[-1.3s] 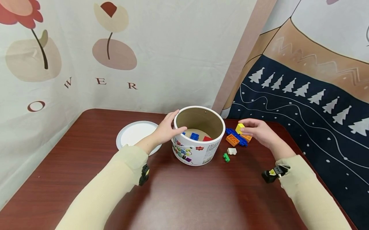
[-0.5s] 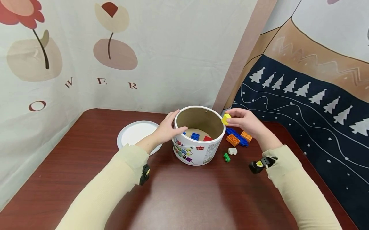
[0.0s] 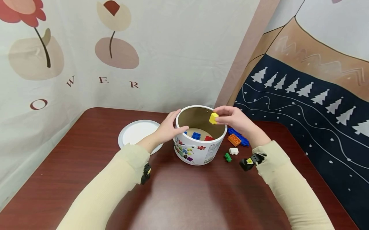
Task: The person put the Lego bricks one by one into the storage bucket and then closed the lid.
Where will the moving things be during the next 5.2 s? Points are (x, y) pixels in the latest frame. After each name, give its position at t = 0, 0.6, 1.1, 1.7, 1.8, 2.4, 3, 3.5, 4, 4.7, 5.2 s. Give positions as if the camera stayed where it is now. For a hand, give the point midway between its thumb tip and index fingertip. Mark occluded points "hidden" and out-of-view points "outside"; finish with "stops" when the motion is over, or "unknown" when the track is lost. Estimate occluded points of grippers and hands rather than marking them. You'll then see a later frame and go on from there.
yellow brick: (214, 118) (190, 132) stops
white brick: (234, 151) (234, 151) (234, 151) (234, 151) (234, 151) (233, 151) (235, 148) (238, 140) (239, 132) (232, 117) (220, 115)
right hand: (210, 116) (225, 119) (233, 139) (232, 148) (231, 148) (228, 151) (231, 147) (233, 140) (235, 131) (227, 117) (215, 114)

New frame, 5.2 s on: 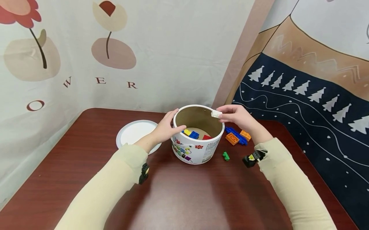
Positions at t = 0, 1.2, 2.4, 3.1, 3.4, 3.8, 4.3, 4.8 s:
green brick: (226, 156) (226, 156) (225, 155) (227, 151) (231, 147) (233, 141) (235, 131) (233, 122)
right hand: (213, 113) (226, 131) (220, 156) (223, 151) (226, 146) (229, 141) (232, 131) (229, 121)

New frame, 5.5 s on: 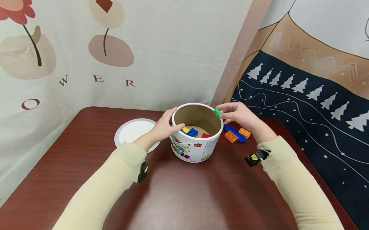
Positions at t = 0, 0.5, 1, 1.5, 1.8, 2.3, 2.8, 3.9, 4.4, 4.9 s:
green brick: (217, 112) (207, 117) hidden hidden hidden hidden hidden hidden hidden hidden
orange brick: (231, 137) (231, 137) (231, 137) (231, 137) (231, 137) (229, 136) (231, 136) (240, 127) (239, 118) (228, 112)
right hand: (213, 112) (205, 111) (223, 112) (230, 128) (229, 133) (228, 137) (229, 136) (239, 126) (236, 117) (225, 111)

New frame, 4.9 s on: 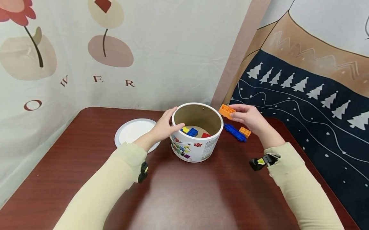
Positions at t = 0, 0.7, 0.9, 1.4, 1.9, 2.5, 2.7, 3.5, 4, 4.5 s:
orange brick: (227, 112) (207, 113) (201, 119) hidden hidden hidden hidden hidden hidden hidden
right hand: (224, 110) (205, 112) (205, 111) (224, 110) (243, 128) (246, 131) (245, 131) (244, 134) (246, 132) (248, 127)

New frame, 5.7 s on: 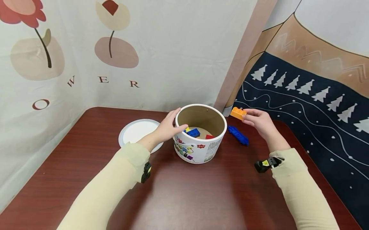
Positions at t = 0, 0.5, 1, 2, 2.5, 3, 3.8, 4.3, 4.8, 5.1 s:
orange brick: (238, 114) (225, 112) (209, 114) (197, 137) stops
long blue brick: (238, 135) (238, 135) (238, 135) (238, 135) (238, 135) (238, 135) (241, 133) (244, 125) (243, 117) (240, 114)
right hand: (238, 113) (225, 111) (209, 114) (240, 117) (244, 131) (237, 138) (241, 136) (244, 130) (244, 122) (241, 119)

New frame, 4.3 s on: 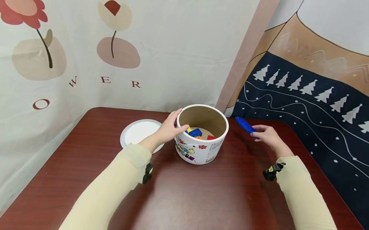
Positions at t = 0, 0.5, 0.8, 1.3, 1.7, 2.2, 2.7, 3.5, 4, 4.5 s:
long blue brick: (246, 126) (245, 118) (242, 114) (232, 112) (221, 110) (209, 113) (207, 137) stops
right hand: (246, 131) (246, 123) (243, 119) (234, 117) (223, 116) (213, 117) (214, 115) (168, 104) (148, 124) (155, 133)

